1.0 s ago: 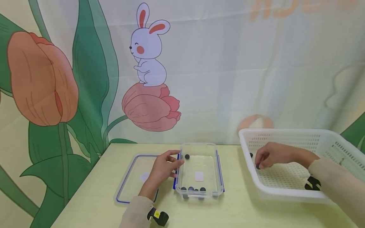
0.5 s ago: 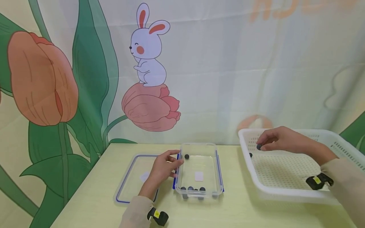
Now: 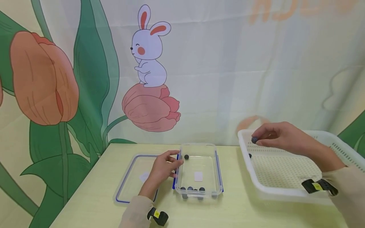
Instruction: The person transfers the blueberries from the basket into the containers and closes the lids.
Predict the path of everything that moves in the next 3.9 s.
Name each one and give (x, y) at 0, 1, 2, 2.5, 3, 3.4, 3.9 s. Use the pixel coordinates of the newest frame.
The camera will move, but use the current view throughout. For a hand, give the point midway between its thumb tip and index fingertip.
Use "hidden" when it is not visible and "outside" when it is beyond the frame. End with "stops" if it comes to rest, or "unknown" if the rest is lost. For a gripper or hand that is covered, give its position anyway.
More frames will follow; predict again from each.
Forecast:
dark blueberry: (254, 140) (229, 158) (208, 181) (208, 186) (207, 192) stops
right hand: (250, 140) (226, 157) (207, 179) (207, 180) (211, 175) (217, 166) (236, 144)

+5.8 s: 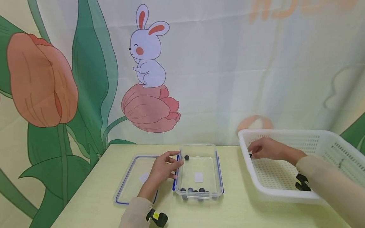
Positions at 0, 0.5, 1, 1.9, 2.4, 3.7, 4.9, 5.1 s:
dark blueberry: (250, 155) (251, 155) (252, 158) (253, 159) (252, 144) (223, 145) (207, 174) (209, 186)
right hand: (244, 152) (246, 154) (246, 154) (247, 155) (246, 143) (221, 145) (204, 170) (205, 171)

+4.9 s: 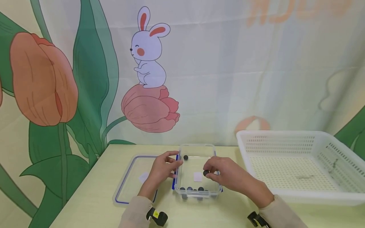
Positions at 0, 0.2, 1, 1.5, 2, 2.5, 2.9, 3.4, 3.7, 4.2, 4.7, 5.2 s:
dark blueberry: (206, 173) (208, 185) stops
clear plastic lid with blue seal: (139, 179) (139, 179) (139, 179) (139, 179) (139, 179) (139, 179) (139, 179) (141, 180) (139, 179) (141, 158) (158, 146) (182, 133)
left hand: (181, 153) (181, 153) (180, 152) (175, 149) (157, 148) (137, 153) (130, 155) (130, 165) (128, 164) (127, 146) (137, 137) (159, 132)
right hand: (203, 170) (204, 170) (204, 164) (198, 165) (176, 165) (156, 165) (151, 167) (153, 172) (153, 170) (160, 150) (183, 137) (205, 137)

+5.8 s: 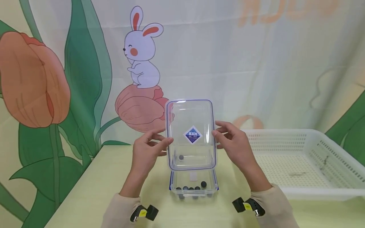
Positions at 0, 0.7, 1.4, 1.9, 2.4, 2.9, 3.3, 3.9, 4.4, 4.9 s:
clear plastic lid with blue seal: (191, 135) (194, 156) (194, 165) (193, 166) (193, 166) (191, 166) (191, 165) stops
left hand: (169, 133) (176, 148) (177, 157) (176, 158) (176, 158) (175, 157) (171, 156) stops
right hand: (211, 127) (210, 144) (209, 153) (208, 156) (208, 155) (208, 154) (206, 155) stops

